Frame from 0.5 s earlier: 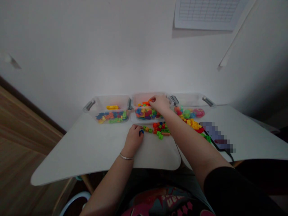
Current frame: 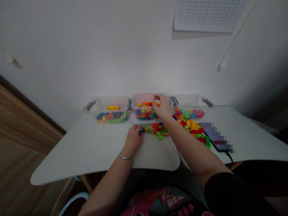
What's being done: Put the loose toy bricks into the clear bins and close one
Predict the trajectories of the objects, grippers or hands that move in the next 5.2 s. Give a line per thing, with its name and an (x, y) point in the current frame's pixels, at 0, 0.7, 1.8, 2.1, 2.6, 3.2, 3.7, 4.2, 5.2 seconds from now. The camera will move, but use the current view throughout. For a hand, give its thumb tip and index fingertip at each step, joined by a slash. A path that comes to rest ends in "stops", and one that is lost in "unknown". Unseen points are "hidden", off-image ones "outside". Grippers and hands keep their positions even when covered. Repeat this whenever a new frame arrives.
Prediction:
small green brick: (150, 131) (151, 131) (160, 113) (162, 91) (156, 98) hidden hidden hidden hidden
small yellow brick: (147, 130) (147, 130) (147, 130) (147, 130) (147, 130) (147, 130) (147, 130) (149, 129) (144, 102)
right hand: (154, 102)/(153, 97) (150, 133)/(150, 128) (160, 114)/(160, 111) (161, 92)/(162, 91) (156, 98)/(158, 97) (156, 108)/(155, 104) (147, 132)/(146, 128) (150, 131)/(148, 128) (146, 101)/(146, 99)

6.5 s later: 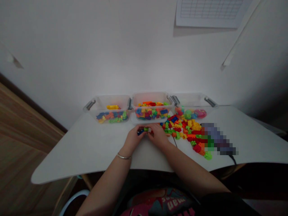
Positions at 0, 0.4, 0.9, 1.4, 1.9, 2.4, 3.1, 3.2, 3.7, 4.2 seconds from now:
small green brick: (146, 129) (149, 129) (157, 103) (151, 99) hidden hidden hidden hidden hidden hidden
small blue brick: (141, 131) (141, 131) (141, 134) (140, 133) (142, 132) (141, 131) (142, 109) (138, 103) (142, 101) hidden
left hand: (145, 133)/(145, 128) (145, 133)/(145, 128) (144, 135)/(144, 129) (141, 135)/(141, 132) (143, 134)/(143, 130) (140, 133)/(142, 126) (142, 114)/(138, 105) (139, 108)/(135, 99) (143, 102)/(142, 99) (143, 102)/(143, 96)
right hand: (149, 132)/(145, 128) (150, 131)/(149, 127) (156, 106)/(158, 101) (152, 98)/(152, 94) (158, 102)/(158, 96) (153, 132)/(153, 125) (153, 133)/(153, 130) (153, 133)/(153, 130) (153, 133)/(152, 130) (153, 133)/(154, 126)

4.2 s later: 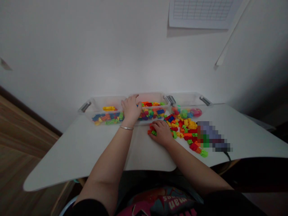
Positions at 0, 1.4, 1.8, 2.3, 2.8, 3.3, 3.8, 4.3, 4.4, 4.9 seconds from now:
handful of mixed bricks: (171, 119) (167, 119) (166, 121) (166, 122) (163, 122) (147, 128) hidden hidden hidden hidden
left hand: (140, 103)/(139, 97) (147, 132)/(149, 126) (151, 137)/(154, 132) (155, 140)/(160, 133) (151, 135)/(152, 129) (146, 132)/(147, 122) (157, 144)/(163, 135) (155, 140)/(159, 133) (157, 142)/(162, 134) (167, 145)/(171, 137)
right hand: (150, 133)/(150, 126) (165, 122)/(168, 113) (163, 123)/(165, 119) (164, 123)/(165, 122) (160, 122)/(160, 121) (148, 130)/(146, 124) (165, 121)/(164, 115) (163, 121)/(164, 115) (164, 121)/(164, 115) (168, 121)/(166, 121)

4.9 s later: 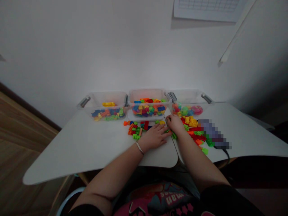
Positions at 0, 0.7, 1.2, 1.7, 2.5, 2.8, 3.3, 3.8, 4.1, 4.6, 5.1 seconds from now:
chunky yellow brick: hidden hidden (163, 123) (153, 125) (112, 98) (112, 97) hidden hidden hidden hidden hidden
left hand: (166, 142)/(171, 134) (150, 131)/(151, 126) (156, 136)/(158, 128) (152, 127)/(151, 121) (112, 99)/(110, 96) (113, 98)/(113, 96) (116, 101)/(115, 102) (147, 123)/(146, 113) (151, 129)/(151, 123) (147, 129)/(147, 124) (146, 128)/(148, 122)
right hand: (168, 118)/(167, 118) (152, 123)/(150, 122) (161, 126)/(162, 121) (153, 128)/(151, 122) (151, 132)/(148, 130) (151, 132)/(148, 130) (151, 132)/(148, 130) (162, 126)/(163, 120) (167, 130)/(169, 123) (167, 124)/(168, 120) (149, 129)/(148, 124)

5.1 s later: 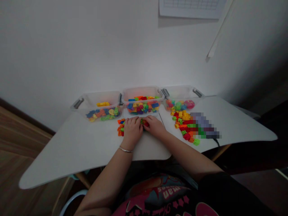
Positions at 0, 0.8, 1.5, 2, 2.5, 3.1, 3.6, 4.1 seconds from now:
handful of yellow and orange bricks: (181, 115) (178, 114) (166, 116) (163, 115) (160, 117) (148, 121) hidden hidden
left hand: (141, 125)/(142, 118) (149, 130)/(154, 122) (149, 131)/(154, 126) (148, 130)/(151, 123) (147, 129)/(149, 123) (146, 127)/(146, 114) (150, 131)/(154, 124) (147, 128)/(150, 123)
right hand: (144, 125)/(142, 120) (171, 115)/(177, 110) (161, 118)/(165, 115) (162, 117)/(162, 114) (159, 118)/(160, 116) (144, 122)/(143, 116) (164, 121)/(166, 116) (164, 122)/(164, 120)

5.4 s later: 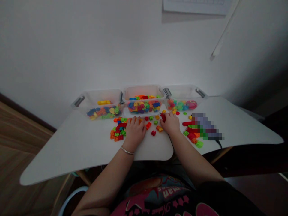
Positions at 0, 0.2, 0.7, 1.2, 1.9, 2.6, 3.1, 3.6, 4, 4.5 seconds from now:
long red brick piece: (163, 118) (164, 117) (164, 116) (162, 113) (144, 121) (106, 94) hidden hidden hidden hidden
long yellow brick: (173, 117) (173, 117) (173, 117) (173, 117) (173, 117) (173, 117) (173, 117) (172, 116) (172, 116) (166, 115)
left hand: (145, 126)/(145, 120) (148, 127)/(149, 120) (147, 129)/(148, 123) (146, 126)/(145, 117) (144, 124)/(144, 119) (107, 98)/(103, 94) (110, 102)/(108, 105) (118, 102)/(110, 91) (145, 124)/(146, 118) (145, 126)/(146, 120)
right hand: (161, 119)/(164, 115) (163, 119)/(165, 115) (163, 118)/(165, 115) (164, 116)/(165, 114) (153, 124)/(152, 119) (152, 126)/(150, 124) (152, 126)/(150, 123) (161, 118)/(162, 113) (169, 117)/(173, 112) (168, 118)/(167, 114)

